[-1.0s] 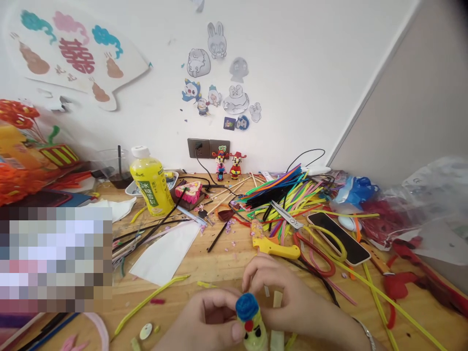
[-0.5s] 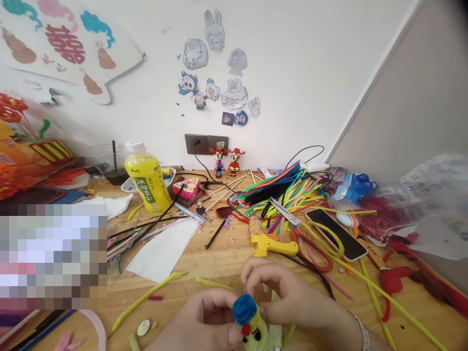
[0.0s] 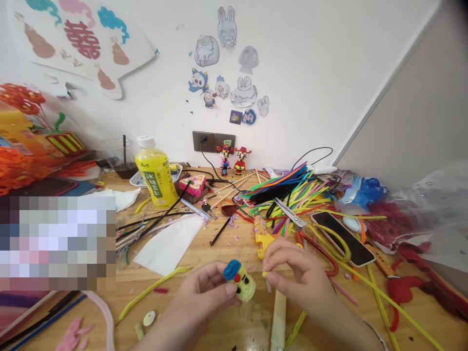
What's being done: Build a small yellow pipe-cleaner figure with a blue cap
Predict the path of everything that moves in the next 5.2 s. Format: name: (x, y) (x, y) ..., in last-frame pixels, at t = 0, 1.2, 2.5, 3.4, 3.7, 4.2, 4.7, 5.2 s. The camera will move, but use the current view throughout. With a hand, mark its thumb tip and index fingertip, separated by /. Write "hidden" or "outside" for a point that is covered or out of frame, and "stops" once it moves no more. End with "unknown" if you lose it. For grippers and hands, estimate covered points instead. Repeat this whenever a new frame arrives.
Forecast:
yellow pipe-cleaner figure with blue cap: (241, 281) (240, 287) (241, 289) (225, 253) (221, 254) (225, 258) (232, 262) (236, 266)
cream lighter: (279, 320) (279, 320) (279, 320) (273, 313) (258, 283) (265, 261) (262, 272) (260, 276)
long yellow pipe cleaner: (295, 330) (295, 330) (295, 330) (238, 306) (225, 301) (262, 344) stops
left hand: (220, 287)/(217, 281) (226, 294)/(220, 279) (227, 299)/(222, 282) (200, 253)/(200, 241) (194, 248)/(198, 239) (210, 269)/(203, 254) (215, 280)/(210, 261) (216, 284)/(212, 265)
right hand: (244, 277)/(243, 278) (232, 303)/(231, 305) (236, 304)/(231, 309) (261, 326)/(248, 322) (251, 291)/(237, 287) (237, 269)/(239, 270) (237, 272)/(243, 290) (236, 277)/(233, 293)

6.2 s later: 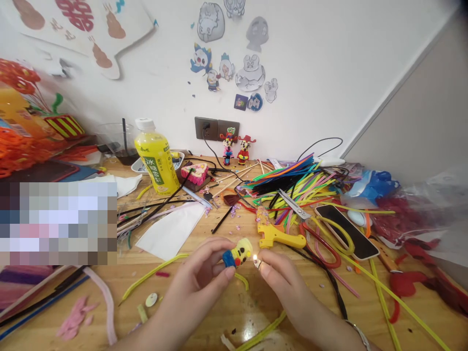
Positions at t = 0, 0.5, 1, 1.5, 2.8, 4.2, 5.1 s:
yellow pipe-cleaner figure with blue cap: (238, 253) (238, 254) (238, 255) (238, 255) (238, 260) (244, 263) (245, 262)
cream lighter: (260, 264) (256, 264) (256, 264) (260, 262) (265, 256) (268, 271) (264, 274)
left hand: (215, 270)/(216, 250) (212, 272)/(215, 252) (213, 274)/(215, 255) (211, 275)/(216, 257) (211, 264)/(212, 246) (223, 278)/(214, 267) (221, 282)/(212, 268)
right hand: (238, 265)/(232, 284) (236, 266)/(231, 282) (234, 268)/(234, 285) (239, 265)/(238, 284) (244, 258)/(246, 281) (235, 280)/(243, 285) (236, 280)/(240, 284)

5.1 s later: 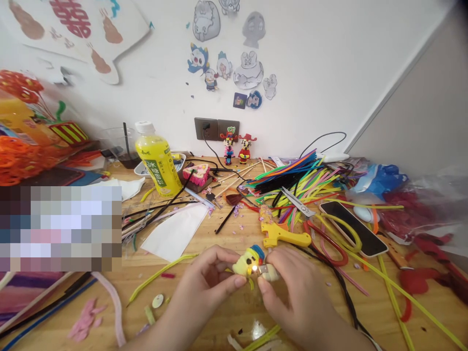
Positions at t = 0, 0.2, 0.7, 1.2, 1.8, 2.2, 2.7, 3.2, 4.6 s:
yellow pipe-cleaner figure with blue cap: (249, 261) (250, 262) (250, 262) (247, 263) (243, 270) (243, 270) (242, 270) (221, 239) (245, 250)
cream lighter: (269, 273) (269, 274) (270, 274) (272, 268) (268, 267) (268, 266) (269, 269) (279, 244) (265, 286)
left hand: (225, 282)/(217, 269) (224, 283)/(216, 270) (224, 282)/(218, 268) (229, 286)/(220, 245) (221, 292)/(218, 262) (217, 289)/(217, 262) (215, 291)/(217, 262) (206, 253)/(195, 231) (220, 266)/(213, 235)
right hand: (241, 279)/(246, 284) (240, 280)/(245, 283) (240, 281)/(245, 284) (243, 274)/(234, 269) (224, 287)/(224, 274) (223, 291)/(224, 272) (225, 287)/(224, 272) (240, 252)/(236, 240) (220, 262)/(213, 250)

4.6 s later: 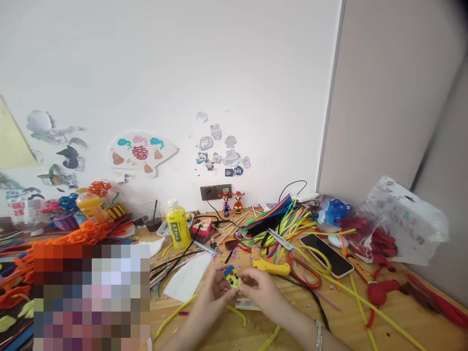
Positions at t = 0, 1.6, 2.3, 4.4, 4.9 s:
yellow pipe-cleaner figure with blue cap: (233, 278) (220, 279) hidden (212, 276) (212, 276)
cream lighter: (247, 304) (247, 304) (247, 304) (253, 289) (251, 298)
short red pipe cleaner: hidden hidden (225, 262) (241, 305) (239, 301)
left hand: (214, 290)/(210, 270) (202, 288)/(206, 277) (206, 281)/(209, 288) unknown
right hand: (216, 291)/(211, 283) (214, 248)/(215, 242) (197, 274)/(203, 277) (229, 296)/(231, 305) (240, 308)/(231, 310)

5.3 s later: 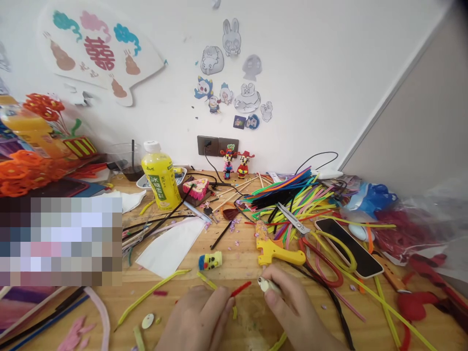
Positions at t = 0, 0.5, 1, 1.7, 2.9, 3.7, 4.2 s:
cream lighter: (267, 286) (260, 292) (261, 293) (256, 294) (258, 291) (252, 288) (252, 288)
right hand: (240, 290)/(241, 302) (243, 292)/(235, 316) (242, 290)/(233, 317) (233, 297)/(231, 317) (240, 291)/(236, 313) (238, 292)/(236, 295) (240, 293)/(237, 299)

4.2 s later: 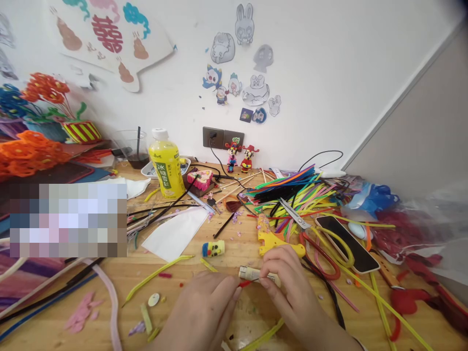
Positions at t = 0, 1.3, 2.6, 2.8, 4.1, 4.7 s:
short red pipe cleaner: (246, 284) (245, 289) (249, 297) (251, 298) (246, 293) (247, 296)
left hand: (212, 291)/(216, 306) (214, 292)/(225, 298) (217, 295)/(230, 302) (218, 298)/(231, 303) (217, 291)/(222, 303) (214, 293)/(220, 303)
right hand: (242, 279)/(239, 285) (240, 286)/(236, 294) (238, 291)/(238, 304) (238, 291)/(238, 304) (236, 287)/(235, 292) (235, 286)/(234, 287)

